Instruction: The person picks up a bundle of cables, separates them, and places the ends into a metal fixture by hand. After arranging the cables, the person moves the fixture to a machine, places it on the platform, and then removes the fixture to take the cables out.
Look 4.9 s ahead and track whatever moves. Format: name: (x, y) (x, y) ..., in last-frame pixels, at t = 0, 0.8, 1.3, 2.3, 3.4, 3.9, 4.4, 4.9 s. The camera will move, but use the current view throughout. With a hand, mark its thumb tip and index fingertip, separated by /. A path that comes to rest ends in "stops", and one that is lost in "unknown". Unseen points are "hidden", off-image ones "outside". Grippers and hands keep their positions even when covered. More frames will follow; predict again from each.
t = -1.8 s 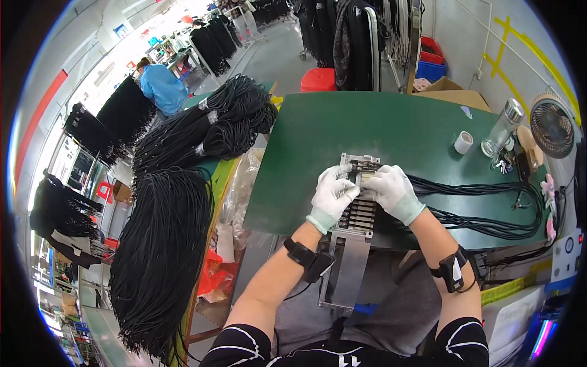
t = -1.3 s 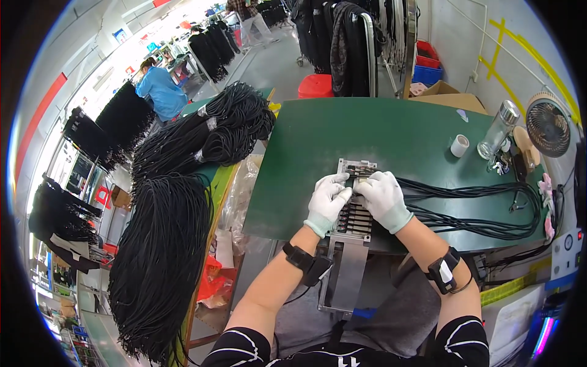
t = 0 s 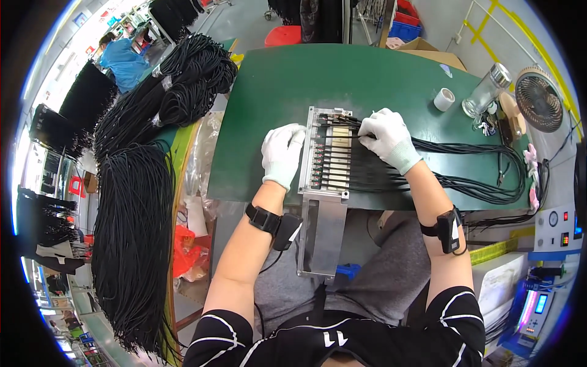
left hand: (302, 132)/(300, 132) (334, 149)/(334, 137) (328, 140)/(323, 133) (308, 130)/(304, 129) (338, 147)/(337, 135) (323, 128)/(317, 128) (310, 125)/(306, 126) (316, 127)/(316, 122)
right hand: (365, 138)/(367, 135) (364, 141)/(366, 136) (376, 114)/(378, 111) (358, 137)/(360, 132) (362, 126)/(368, 122) (349, 134)/(354, 127) (354, 132)/(356, 127) (352, 131)/(356, 130)

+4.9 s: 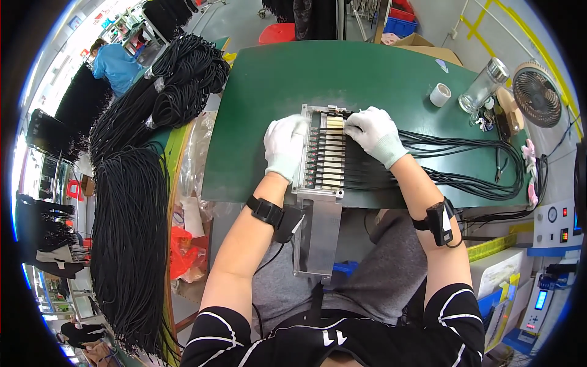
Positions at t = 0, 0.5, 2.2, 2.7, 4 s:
left hand: (309, 125)/(309, 121) (327, 138)/(325, 127) (300, 121)/(301, 119) (330, 136)/(329, 124) (301, 116)/(299, 115)
right hand: (346, 129)/(350, 128) (358, 115)/(361, 111) (353, 124)/(353, 119) (354, 118)/(356, 113) (353, 117)/(356, 117)

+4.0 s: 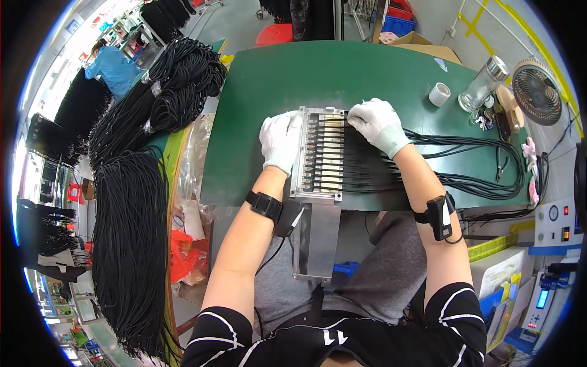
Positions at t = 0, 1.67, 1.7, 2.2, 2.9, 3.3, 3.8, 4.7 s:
bundle of black cables: (461, 164) (460, 163) (460, 163) (457, 162) (460, 163) (461, 163) (461, 163) (445, 199)
left hand: (299, 118)/(297, 117) (319, 123)/(316, 124) (319, 123)/(316, 124) (314, 121)/(315, 124) (299, 115)/(297, 112) (297, 115)/(296, 112) (296, 116)/(297, 111) (282, 151)/(286, 142)
right hand: (351, 118)/(354, 118) (330, 126)/(333, 118) (328, 126)/(332, 118) (325, 126)/(325, 118) (351, 113)/(352, 110) (350, 114)/(349, 111) (344, 124)/(332, 117) (325, 252)/(303, 247)

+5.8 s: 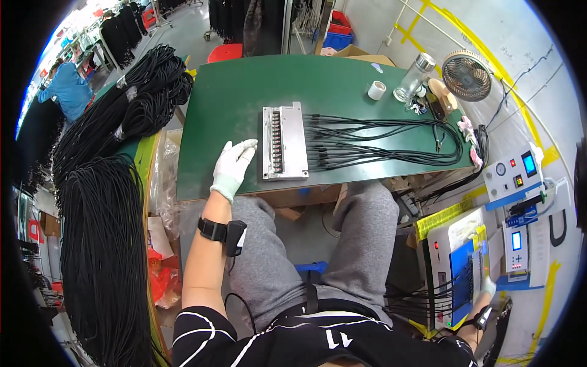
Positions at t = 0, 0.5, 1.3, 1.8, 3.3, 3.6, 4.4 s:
metal cable fixture with hinged lid: (284, 142) (284, 142) (284, 142) (288, 127) (491, 270) (477, 273) (475, 271)
bundle of black cables: (390, 141) (390, 141) (390, 141) (390, 141) (426, 284) (423, 288) (420, 286)
metal cable fixture with hinged lid: (475, 273) (476, 272) (350, 182) (305, 168) (279, 133) (277, 134) (273, 132)
bundle of black cables: (424, 298) (426, 297) (375, 229) (354, 214) (330, 205) (331, 208) (332, 210)
left hand: (253, 149)/(257, 143) (250, 148)/(252, 143) (337, 215)/(343, 190) (290, 186)/(295, 171) (261, 137)/(267, 135) (260, 137)/(265, 134) (250, 135)/(257, 132)
right hand: (486, 274)/(487, 283) (480, 291)/(476, 300) (389, 141)/(381, 143) (275, 109)/(286, 105) (498, 288)/(491, 286) (485, 288)/(480, 291) (481, 286)/(477, 297)

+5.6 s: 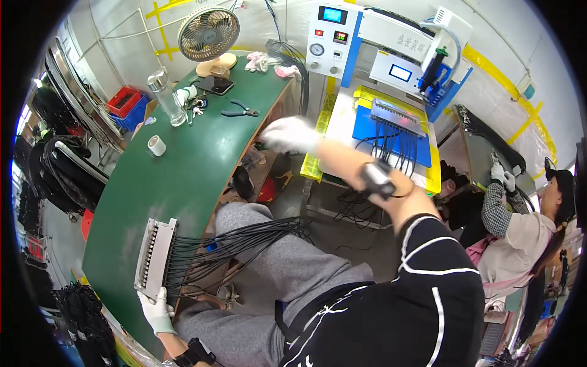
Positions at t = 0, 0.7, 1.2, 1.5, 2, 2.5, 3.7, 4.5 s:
metal cable fixture with hinged lid: (156, 257) (161, 251) (157, 259) (164, 252) (167, 251) (168, 251) (156, 259) (155, 265)
bundle of black cables: (240, 242) (232, 248) (207, 271) (207, 271) (196, 286) (189, 279) (110, 283) (121, 225)
left hand: (159, 290)/(137, 285) (168, 280)/(148, 278) (121, 323)/(113, 312) (140, 360)/(133, 353) (177, 292)/(145, 277) (177, 292)/(144, 277) (109, 366)/(104, 356) (107, 295)/(118, 300)
right hand: (267, 141)/(264, 139) (168, 214)/(181, 211) (154, 271)/(148, 267) (226, 214)/(225, 211) (199, 275)/(191, 273) (197, 271)/(199, 278) (139, 199)/(135, 199) (163, 241)/(145, 231)

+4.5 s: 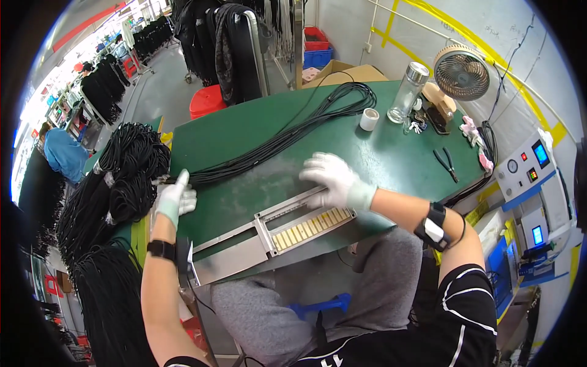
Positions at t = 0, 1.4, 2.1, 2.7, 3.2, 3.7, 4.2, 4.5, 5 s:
metal cable fixture with hinged lid: (305, 223) (275, 205) stops
bundle of black cables: (280, 142) (264, 154) stops
bundle of black cables: hidden (85, 273) (91, 286) (89, 285) (81, 277) (83, 273) (78, 277) (74, 277) (64, 318)
left hand: (188, 174)/(193, 186) (95, 264)/(93, 270) (80, 280)/(85, 276) (80, 280)/(84, 277) (90, 270)/(91, 276) (95, 268)/(93, 275) (88, 270)/(87, 278) (81, 273)/(82, 277) unknown
right hand: (314, 201)/(306, 175) (308, 188)/(298, 171) (308, 185)/(301, 170) (309, 183)/(301, 169) unknown

